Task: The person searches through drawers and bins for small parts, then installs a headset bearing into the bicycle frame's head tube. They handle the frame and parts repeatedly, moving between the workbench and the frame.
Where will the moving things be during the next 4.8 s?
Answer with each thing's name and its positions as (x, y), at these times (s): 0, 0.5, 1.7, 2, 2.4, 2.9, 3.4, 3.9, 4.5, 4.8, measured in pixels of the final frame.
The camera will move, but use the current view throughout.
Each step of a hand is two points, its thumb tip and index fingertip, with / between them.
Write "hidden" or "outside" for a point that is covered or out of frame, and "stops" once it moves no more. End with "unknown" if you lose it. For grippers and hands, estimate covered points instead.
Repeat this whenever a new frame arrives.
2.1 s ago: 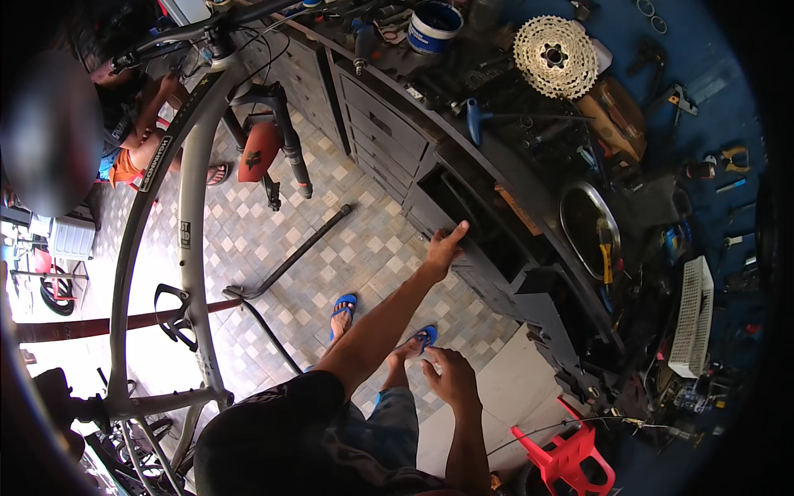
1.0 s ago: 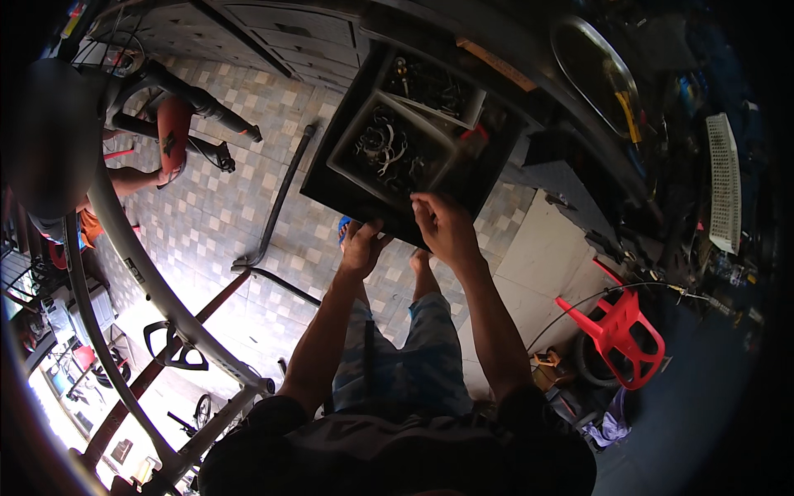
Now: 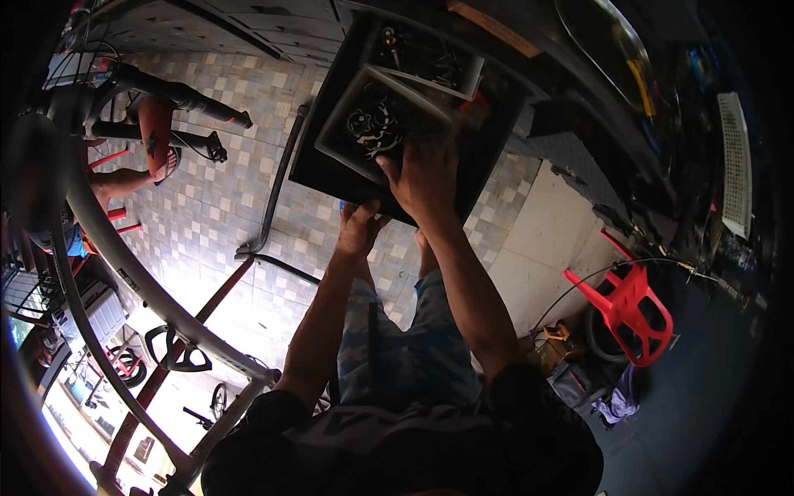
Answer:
right hand: (383, 157)/(408, 139) (343, 187)/(361, 158) (409, 162)/(414, 145) (415, 149)/(417, 127) (413, 149)/(413, 138) (413, 158)/(416, 140) (417, 169)/(420, 142) (400, 146)/(403, 121) (411, 166)/(423, 147) (419, 161)/(429, 132)

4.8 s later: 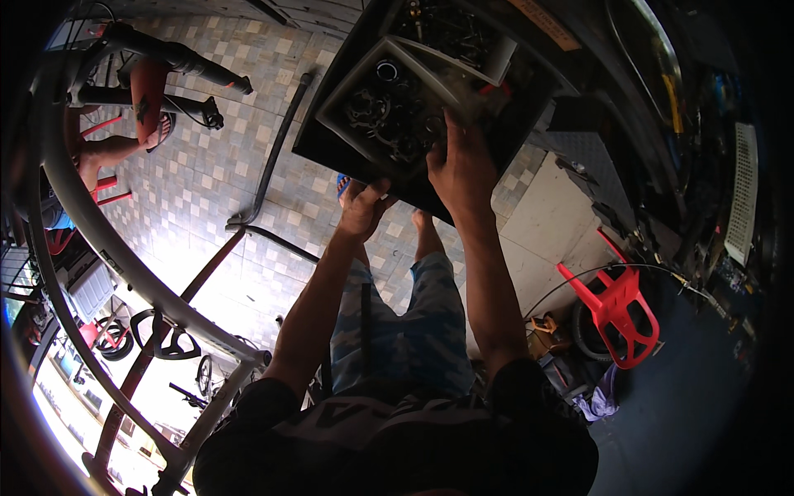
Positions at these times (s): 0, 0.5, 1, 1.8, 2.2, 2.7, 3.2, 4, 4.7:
right hand: (433, 141)/(447, 112) (401, 163)/(395, 136) (385, 129)/(397, 94) (411, 127)/(416, 113) (428, 137)/(435, 120) (428, 124)/(435, 112) (417, 117)/(419, 99) (383, 122)/(385, 92) (403, 116)/(403, 94)

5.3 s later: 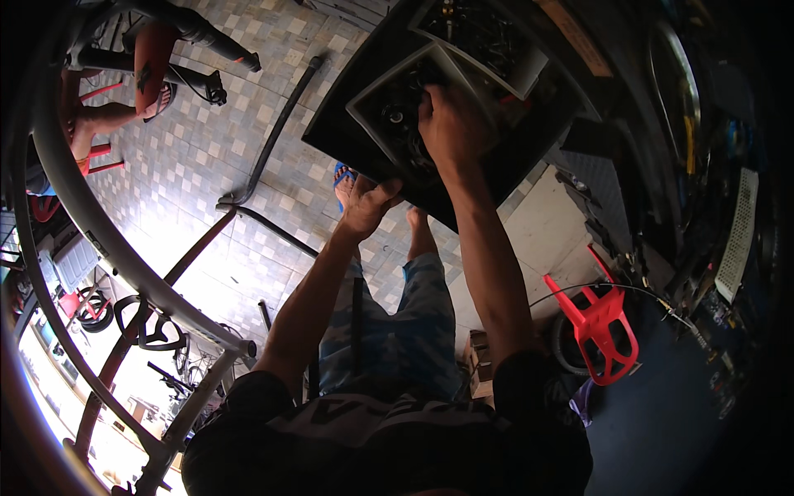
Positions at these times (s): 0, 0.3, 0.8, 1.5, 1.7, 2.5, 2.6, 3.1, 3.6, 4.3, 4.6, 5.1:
red spacer ring: hidden hidden (424, 93) (433, 119) (420, 143) (424, 170) (423, 171) (418, 192) (433, 209) outside outside outside
left hand: (394, 182)/(394, 159) (396, 177)/(401, 157) (398, 177)/(401, 156) (386, 188)/(383, 175) (397, 165)/(394, 138) (398, 179)/(411, 162) (399, 179)/(412, 161) (379, 214)/(405, 145) (403, 237)/(403, 160) (237, 459)/(209, 438) (275, 473)/(263, 465) outside
right hand: (426, 103)/(433, 98) (421, 91)/(428, 87) (436, 94)/(431, 97) (447, 115)/(432, 119) (440, 136)/(429, 134) (445, 169)/(449, 153) (446, 172)/(450, 157) (436, 211)/(436, 201) (425, 233)/(436, 226) outside/(218, 488) outside outside

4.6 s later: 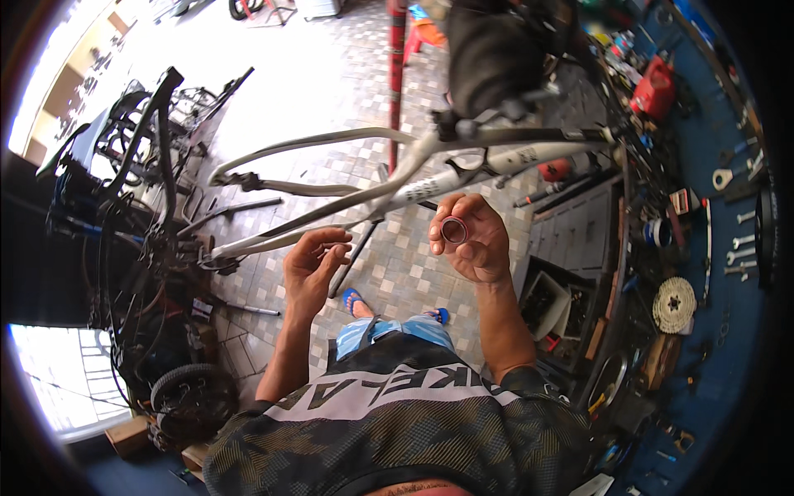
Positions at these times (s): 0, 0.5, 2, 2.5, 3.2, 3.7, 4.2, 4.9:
red spacer ring: (454, 229) (232, 217) (208, 212) (202, 210) (207, 184) hidden hidden hidden
thin black spacer ring: hidden hidden hidden (202, 219) (199, 207) (205, 210) (189, 217) (265, 82)
left hand: (342, 247)/(341, 232) (209, 263)/(202, 248) (211, 218)/(208, 215) (205, 218)/(202, 213) (193, 215)/(194, 213) (200, 221)/(199, 216) (190, 227)/(188, 206) (253, 224)/(240, 204)
right hand: (463, 253)/(454, 210) (241, 239)/(226, 201) (218, 222)/(195, 199) (203, 217)/(186, 198) (210, 200)/(200, 168) (205, 203)/(209, 198) (200, 220)/(183, 218) (262, 83)/(262, 78)

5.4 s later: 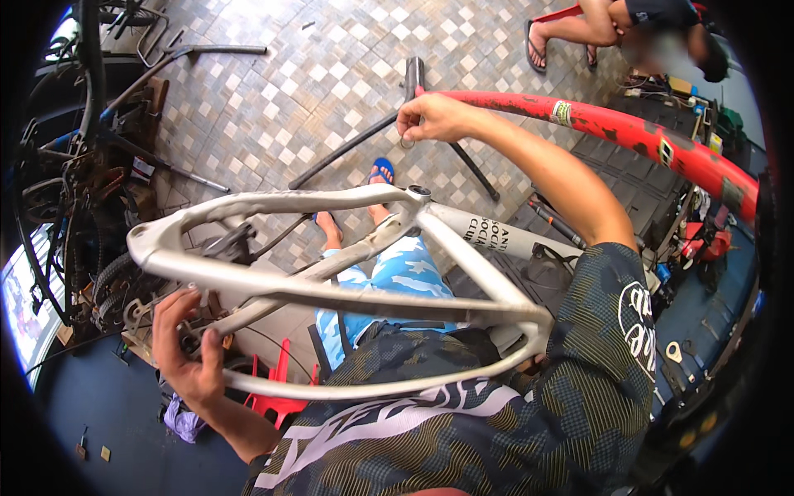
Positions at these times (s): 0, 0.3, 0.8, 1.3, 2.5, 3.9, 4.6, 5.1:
thin black spacer ring: (407, 141) (419, 180) (418, 193) (419, 193) hidden hidden hidden hidden
left hand: (214, 330)/(192, 298) (192, 335)/(172, 307) (191, 343)/(168, 309) (191, 344)/(167, 309) (207, 315)/(191, 287) (458, 395)/(472, 393) (474, 392)/(489, 381) (463, 391)/(476, 380)
right hand: (407, 140)/(406, 134) (419, 177)/(419, 173) (416, 191)/(415, 188) (419, 190)/(417, 188) outside (481, 311)/(482, 308) (547, 390)/(549, 385) (550, 383)/(548, 377)

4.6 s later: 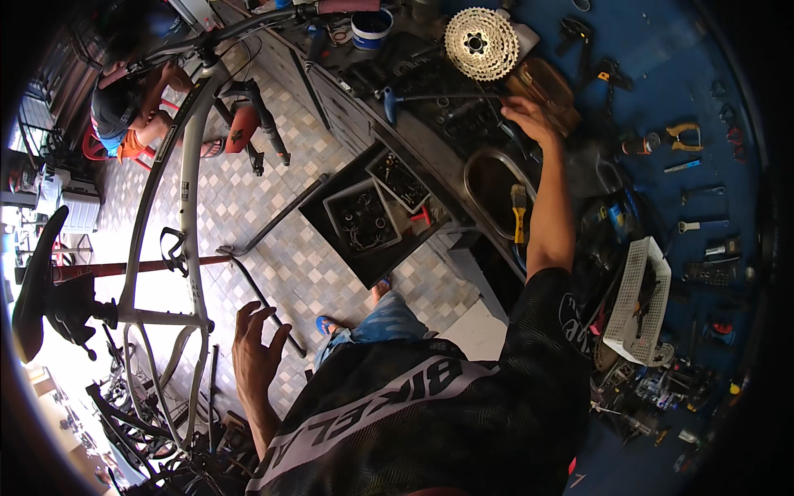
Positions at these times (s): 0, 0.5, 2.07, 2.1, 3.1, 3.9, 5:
black crank with spindle and pedal: hidden hidden (268, 318) (265, 315) (253, 328) (239, 321) (260, 321)
left hand: (287, 329)/(270, 312) (282, 342)/(264, 327) (219, 397)/(209, 388) (217, 392)/(206, 383) (222, 362)/(208, 359) (219, 359)/(213, 362) (229, 367)/(213, 363)
right hand: (505, 105)/(508, 99) (494, 101)/(494, 102) (262, 318)/(268, 304) (262, 321)/(268, 305) (253, 340)/(257, 319) (237, 335)/(241, 317) (249, 300)/(247, 304)

